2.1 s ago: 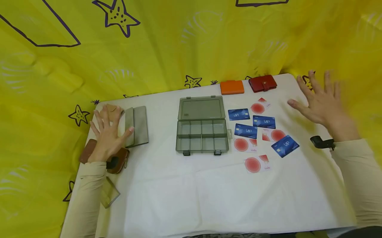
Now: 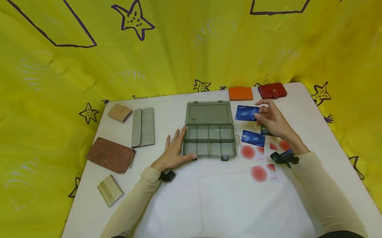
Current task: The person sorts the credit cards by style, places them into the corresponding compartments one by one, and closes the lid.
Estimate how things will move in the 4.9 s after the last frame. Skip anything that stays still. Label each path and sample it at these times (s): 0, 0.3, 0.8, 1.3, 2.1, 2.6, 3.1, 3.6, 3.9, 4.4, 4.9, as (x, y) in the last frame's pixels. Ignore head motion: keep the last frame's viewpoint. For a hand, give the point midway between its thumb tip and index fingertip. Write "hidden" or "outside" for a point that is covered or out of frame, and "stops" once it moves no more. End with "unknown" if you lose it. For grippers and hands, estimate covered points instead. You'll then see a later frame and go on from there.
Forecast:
blue VIP card: (247, 113) (238, 119) (210, 135) (199, 145) (200, 149) (200, 149) (200, 149) (200, 149) (200, 149) hidden hidden
blue VIP card: (253, 138) (253, 138) (253, 138) (253, 138) (253, 139) (253, 139) (253, 129) (222, 128) (204, 140) (199, 149) (199, 149)
right hand: (259, 110) (249, 116) (222, 135) (209, 145) (262, 136) (265, 141) (264, 126) (232, 127) (214, 139) (216, 142) (277, 128)

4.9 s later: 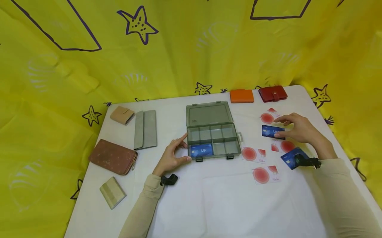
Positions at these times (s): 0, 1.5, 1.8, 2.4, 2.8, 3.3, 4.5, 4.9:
blue VIP card: (273, 132) (229, 130) (207, 142) (201, 150) stops
blue VIP card: (294, 158) (294, 158) (294, 158) (294, 158) (294, 158) (296, 159) (256, 130) (216, 142)
right hand: (278, 130) (241, 129) (218, 142) (233, 141) (284, 144) (298, 156) (265, 131) (225, 144)

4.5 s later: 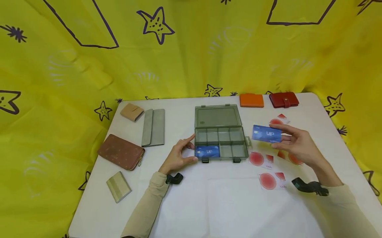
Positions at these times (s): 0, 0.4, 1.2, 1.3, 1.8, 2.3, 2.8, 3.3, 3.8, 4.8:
blue VIP card: (267, 134) (225, 145) (209, 151) stops
white card with red circle: (261, 160) (261, 160) (261, 160) (261, 160) (263, 159) (266, 146) (246, 136) (234, 150) stops
white card with red circle: (272, 181) (272, 181) (272, 181) (272, 181) (272, 181) (272, 181) (272, 181) (272, 181) (272, 181) (273, 162)
right hand: (275, 136) (233, 146) (250, 146) (261, 150) (271, 163) (277, 145) (257, 136) (242, 149) (274, 167) (282, 163)

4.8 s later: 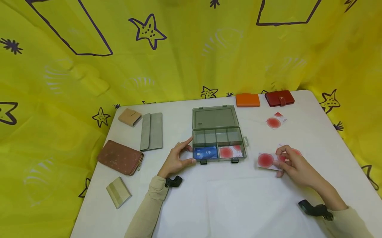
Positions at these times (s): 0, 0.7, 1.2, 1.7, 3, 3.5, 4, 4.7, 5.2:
white card with red circle: (270, 161) (240, 145) (230, 152) (230, 152) (230, 152) hidden hidden hidden hidden
white card with red circle: (291, 154) (291, 154) (291, 154) (288, 153) (255, 136) (232, 149) (230, 152) stops
white card with red circle: (276, 121) (276, 121) (276, 121) (276, 121) (276, 121) (276, 121) (276, 121) (270, 131) (268, 132)
right hand: (279, 161) (250, 147) (241, 150) (284, 148) (265, 139) (243, 148) (278, 118) (279, 127) (272, 131)

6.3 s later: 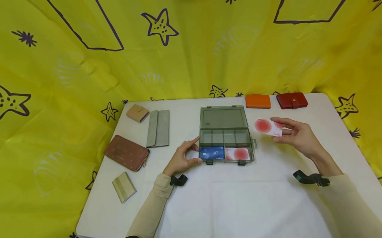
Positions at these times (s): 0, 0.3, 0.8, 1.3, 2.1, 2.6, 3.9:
white card with red circle: (268, 128) (247, 142) (237, 153) stops
left hand: (204, 149) (203, 149) (204, 149) (204, 149) (206, 145) (208, 151) (213, 153)
right hand: (275, 130) (254, 144) (253, 132) (256, 129) (253, 135) (247, 150) (241, 148)

